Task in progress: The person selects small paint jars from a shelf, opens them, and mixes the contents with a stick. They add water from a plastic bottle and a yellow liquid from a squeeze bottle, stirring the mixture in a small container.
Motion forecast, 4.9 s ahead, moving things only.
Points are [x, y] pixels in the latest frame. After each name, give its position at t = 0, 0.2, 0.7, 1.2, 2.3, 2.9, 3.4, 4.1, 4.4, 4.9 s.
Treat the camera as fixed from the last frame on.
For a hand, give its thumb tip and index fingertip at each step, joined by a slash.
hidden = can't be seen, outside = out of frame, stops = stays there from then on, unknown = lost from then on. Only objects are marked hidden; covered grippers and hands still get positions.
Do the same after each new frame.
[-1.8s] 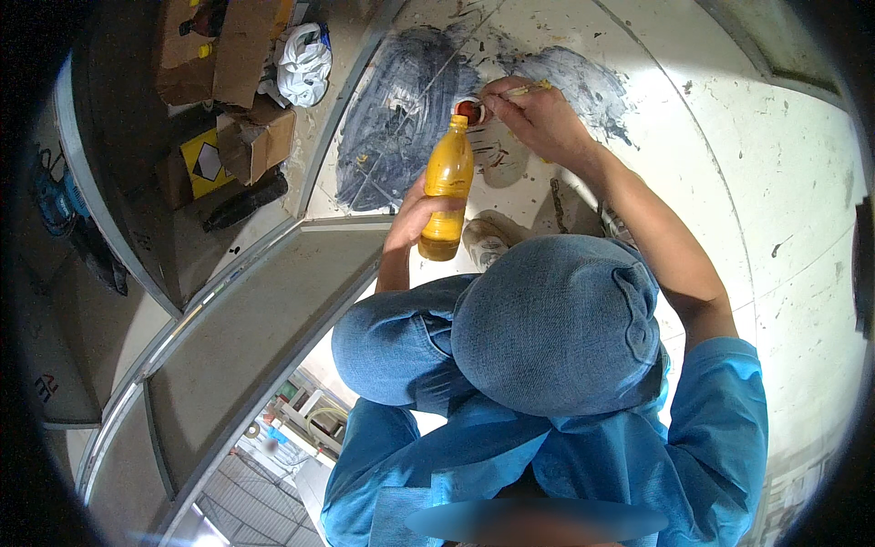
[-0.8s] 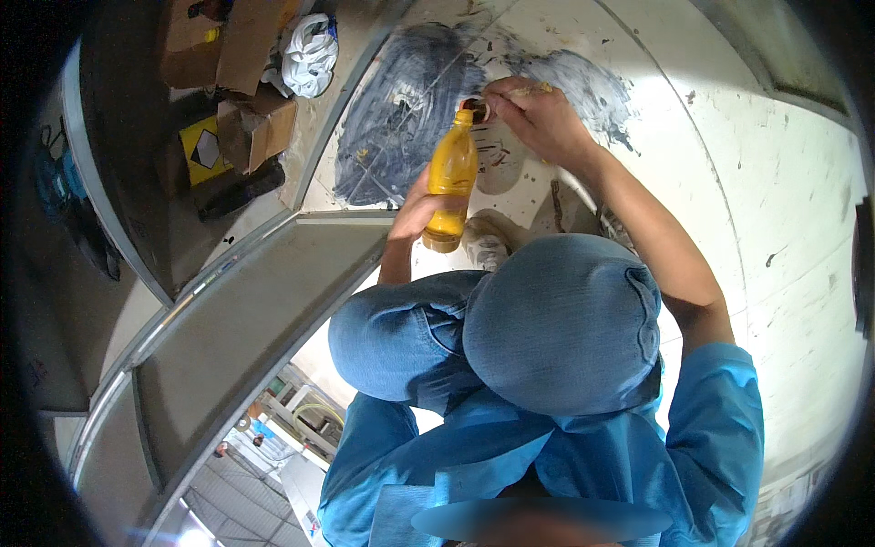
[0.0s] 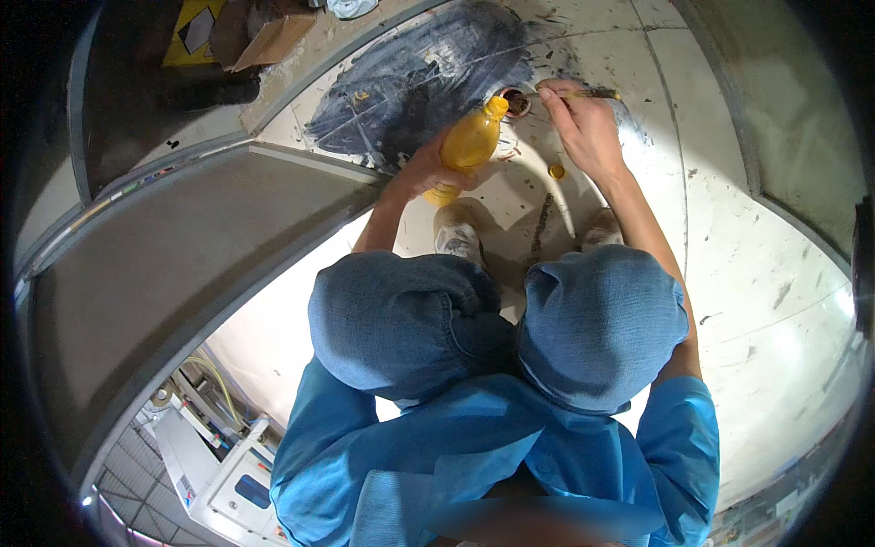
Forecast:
yellow plastic bottle: [468, 144] [468, 145] [470, 136] [467, 135] [409, 64] stops
small jar of red paint: [515, 104] [515, 104] [515, 104] [515, 104] [515, 104] [502, 108] [494, 115] [497, 117] stops
thin paintbrush: [570, 93] [568, 88] [564, 77] [566, 85] [579, 99] [575, 98] [587, 108] [582, 118] [592, 119] [589, 123]
left hand: [469, 188]/[466, 128] [470, 186]/[468, 125] [470, 177]/[468, 113] [470, 175]/[465, 113] [463, 95]/[418, 73] [517, 123]/[502, 91] [507, 128]/[491, 95] [507, 127]/[493, 96] [507, 128]/[494, 100] [508, 131]/[498, 103]
right hand: [546, 95]/[546, 95] [542, 93]/[544, 94] [535, 87]/[538, 92] [542, 89]/[545, 89] [550, 100]/[550, 101] [543, 101]/[546, 102] [549, 112]/[546, 119] [552, 116]/[548, 124] [553, 118]/[548, 128] [559, 121]/[553, 129]

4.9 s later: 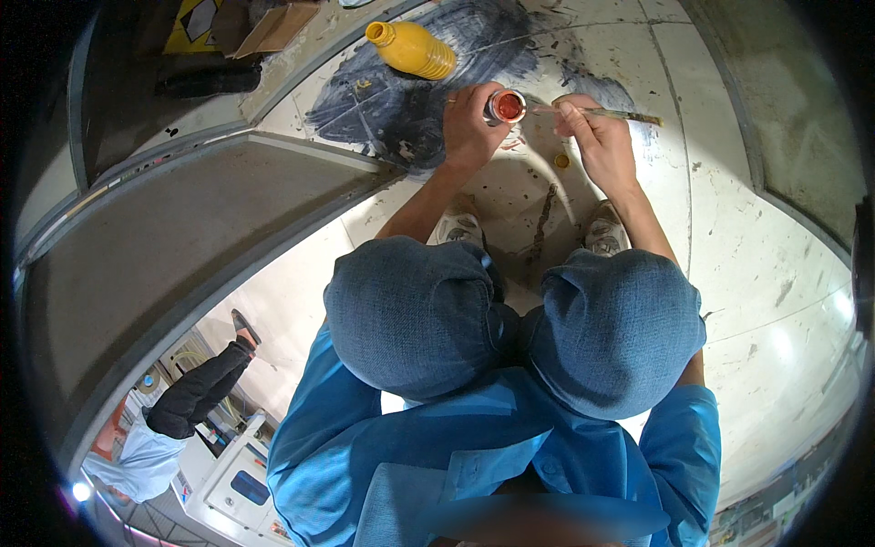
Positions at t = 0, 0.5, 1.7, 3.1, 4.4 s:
right hand: [565, 108]/[558, 117] [569, 109]/[558, 116] [574, 112]/[562, 120] [564, 121]/[558, 129] [564, 127]/[559, 130]

